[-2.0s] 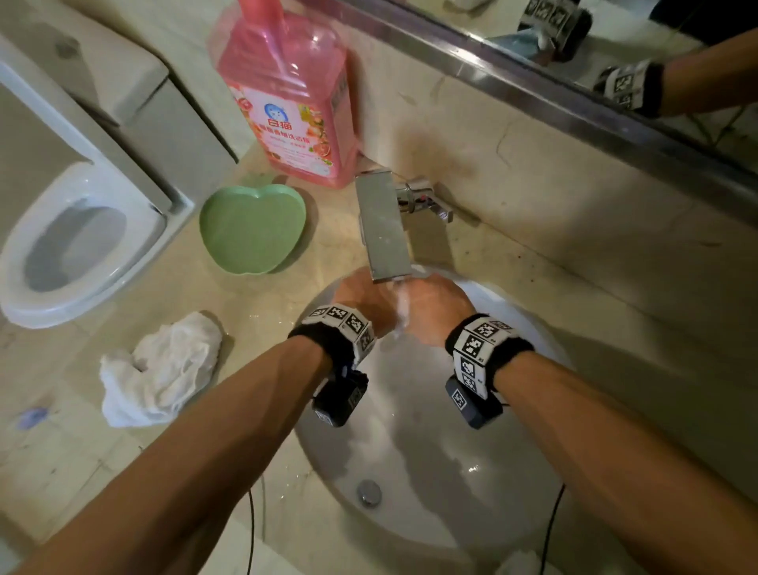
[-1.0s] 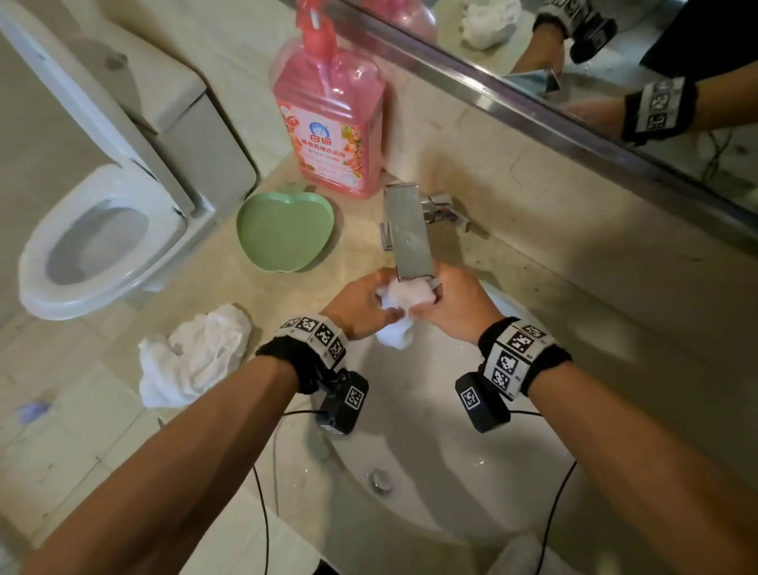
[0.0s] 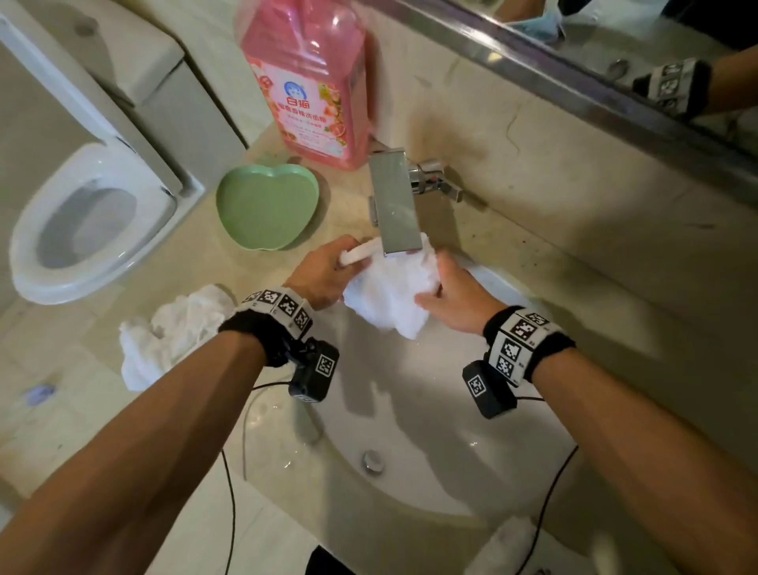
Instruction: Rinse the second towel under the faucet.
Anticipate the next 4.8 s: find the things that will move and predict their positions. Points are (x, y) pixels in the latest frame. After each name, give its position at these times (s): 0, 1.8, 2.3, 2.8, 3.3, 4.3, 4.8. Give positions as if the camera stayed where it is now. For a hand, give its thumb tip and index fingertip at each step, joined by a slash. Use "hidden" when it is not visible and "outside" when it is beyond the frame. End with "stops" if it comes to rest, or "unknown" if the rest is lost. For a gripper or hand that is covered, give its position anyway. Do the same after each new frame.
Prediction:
small white towel: (390, 286) (398, 278) (402, 279) (412, 278) (393, 275) (406, 280) (391, 289)
left hand: (367, 256)/(360, 261) (387, 292)/(377, 256) (393, 277)/(391, 266) (410, 274)/(402, 276) (393, 292)/(387, 259) (375, 272)/(385, 265) (389, 301)/(370, 275)
right hand: (418, 295)/(425, 270) (386, 305)/(382, 268) (389, 300)/(394, 285) (411, 296)/(407, 280) (394, 298)/(406, 261) (421, 283)/(428, 270) (418, 273)/(406, 269)

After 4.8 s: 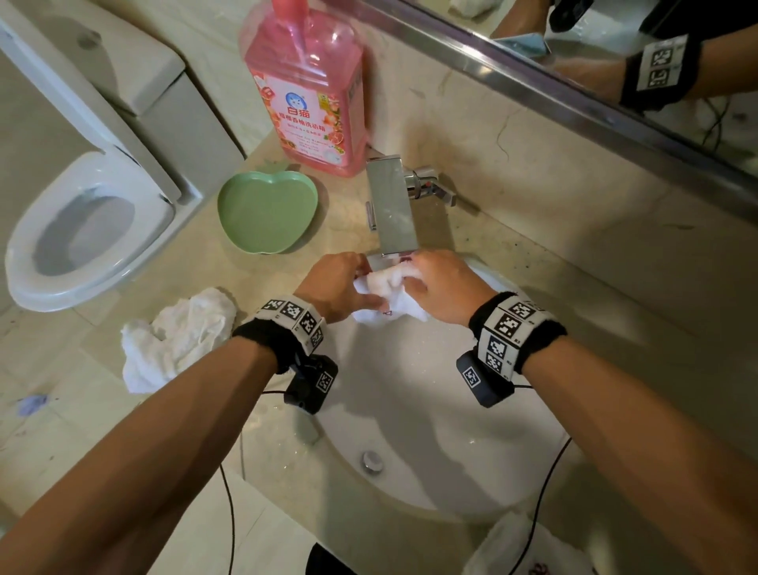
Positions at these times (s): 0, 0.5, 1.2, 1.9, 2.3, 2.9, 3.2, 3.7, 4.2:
small white towel: (388, 290) (376, 284) (400, 300) (398, 293) (395, 285) (402, 291) (402, 280) (399, 302) (384, 283)
left hand: (387, 302)/(368, 277) (349, 256)/(345, 270) (395, 280)/(392, 275) (375, 290)/(375, 271) (360, 288)/(341, 279) (385, 259)/(372, 265) (388, 266)/(392, 271) (383, 289)/(384, 246) (369, 251)/(348, 273)
right hand: (414, 275)/(403, 271) (408, 259)/(404, 248) (418, 278)/(407, 265) (411, 267)/(412, 261) (427, 275)/(465, 284) (428, 274)/(422, 263) (391, 289)/(396, 277) (419, 274)/(402, 267) (426, 263)/(418, 252)

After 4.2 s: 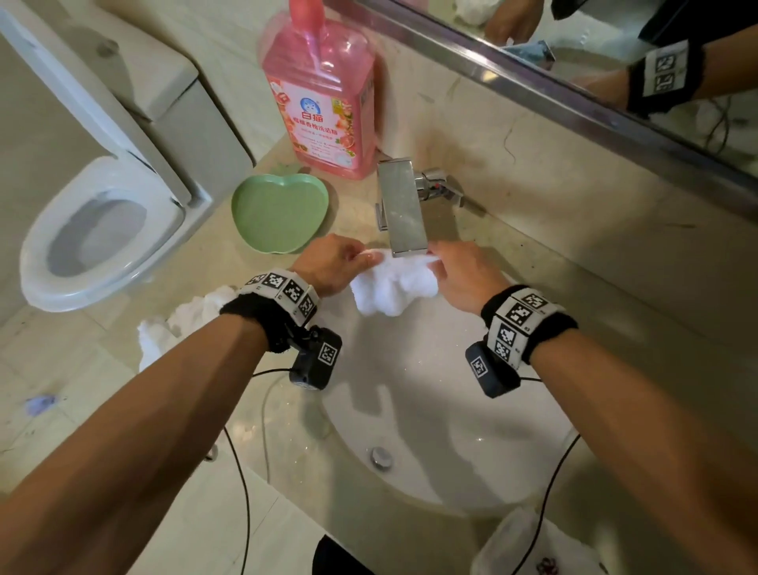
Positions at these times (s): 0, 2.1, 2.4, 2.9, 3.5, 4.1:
small white towel: (393, 281) (417, 276) (402, 283) (394, 287) (407, 284) (397, 279)
left hand: (380, 250)/(359, 271) (406, 285)/(391, 270) (408, 286)/(406, 258) (390, 273)/(393, 264) (383, 264)/(376, 256) (391, 302)/(370, 265)
right hand: (435, 262)/(427, 251) (411, 291)/(414, 263) (395, 296)/(402, 249) (399, 301)/(403, 266) (440, 283)/(437, 254) (423, 267)/(400, 256)

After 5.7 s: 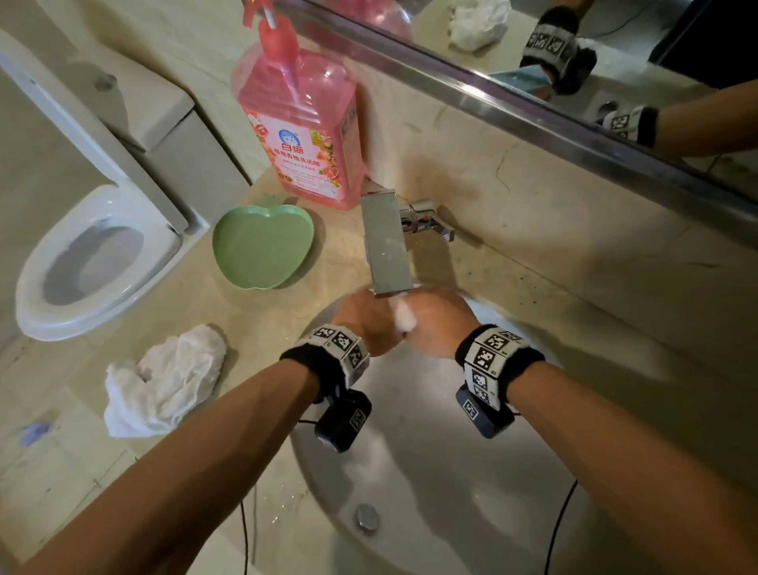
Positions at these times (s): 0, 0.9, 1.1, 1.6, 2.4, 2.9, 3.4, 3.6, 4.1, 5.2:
small white towel: (404, 315) (384, 322) (395, 325) (380, 314) (403, 319) (398, 320) (390, 321) (389, 315) (397, 323) (394, 327)
left hand: (407, 318)/(404, 309) (384, 323)/(377, 301) (385, 303)/(370, 298) (374, 300)/(379, 308) (383, 326)/(389, 302) (400, 314)/(405, 295) (393, 338)/(387, 302) (384, 326)/(385, 295) (400, 327)/(400, 305) (377, 323)/(365, 318)
right hand: (402, 331)/(399, 311) (390, 337)/(392, 313) (409, 326)/(434, 328) (356, 332)/(365, 314) (390, 347)/(396, 309) (406, 327)/(403, 325) (373, 334)/(368, 319) (376, 330)/(395, 284) (404, 332)/(414, 299) (435, 312)/(406, 309)

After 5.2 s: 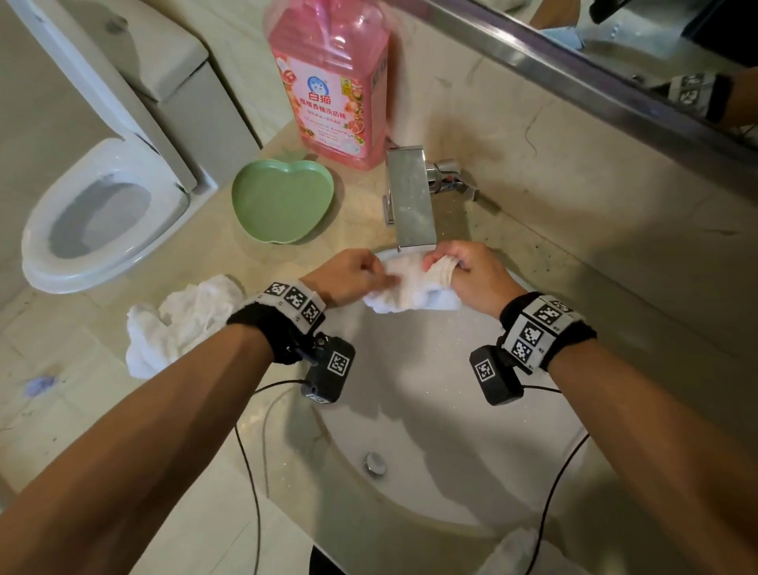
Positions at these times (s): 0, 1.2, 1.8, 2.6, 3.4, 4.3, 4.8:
small white towel: (411, 286) (414, 275) (446, 247) (409, 332) (404, 327) (397, 342) (399, 343)
left hand: (395, 281)/(383, 276) (404, 291)/(416, 241) (430, 274)/(428, 239) (375, 309)/(394, 276) (387, 346)/(382, 333) (363, 339)/(388, 306) (382, 369)/(379, 364)
right hand: (452, 273)/(424, 268) (410, 298)/(406, 264) (450, 262)/(478, 199) (393, 366)/(381, 331) (419, 335)/(419, 315) (379, 384)/(389, 361) (413, 345)/(407, 322)

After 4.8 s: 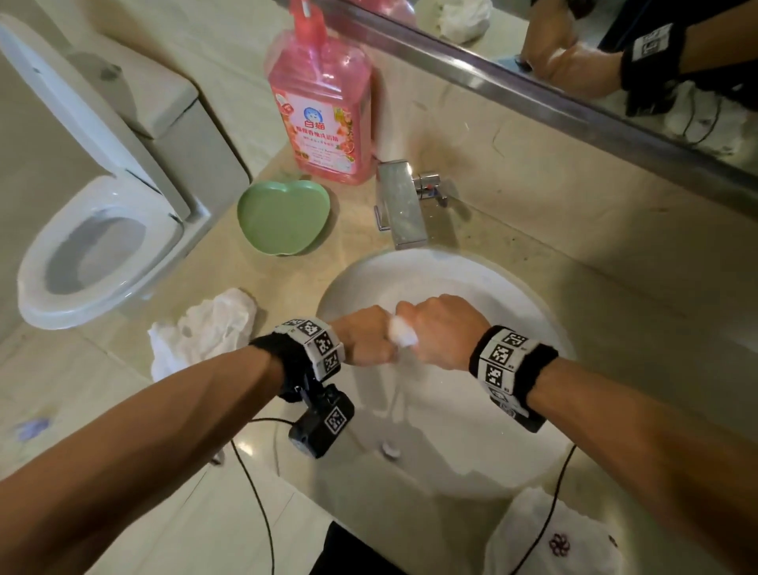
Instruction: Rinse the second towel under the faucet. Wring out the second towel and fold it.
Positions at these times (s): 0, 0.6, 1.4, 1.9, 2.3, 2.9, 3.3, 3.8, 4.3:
small white towel: (403, 332) (418, 299) (404, 334) (415, 307) (429, 283) (402, 271) (358, 281) (367, 311) (529, 516)
left hand: (390, 356)/(387, 352) (387, 333)/(405, 279) (392, 350)/(393, 346) (413, 330)/(407, 303) (411, 250)/(409, 224) (404, 262)/(399, 244) (342, 248)/(342, 248) (323, 288)/(336, 285) (474, 524)/(493, 466)
right hand: (415, 333)/(407, 314) (398, 322)/(410, 316) (416, 340)/(411, 315) (413, 320)/(424, 288) (419, 313)/(427, 276) (402, 252)/(423, 246) (372, 306)/(384, 243) (407, 314)/(427, 276) (592, 569)/(610, 499)

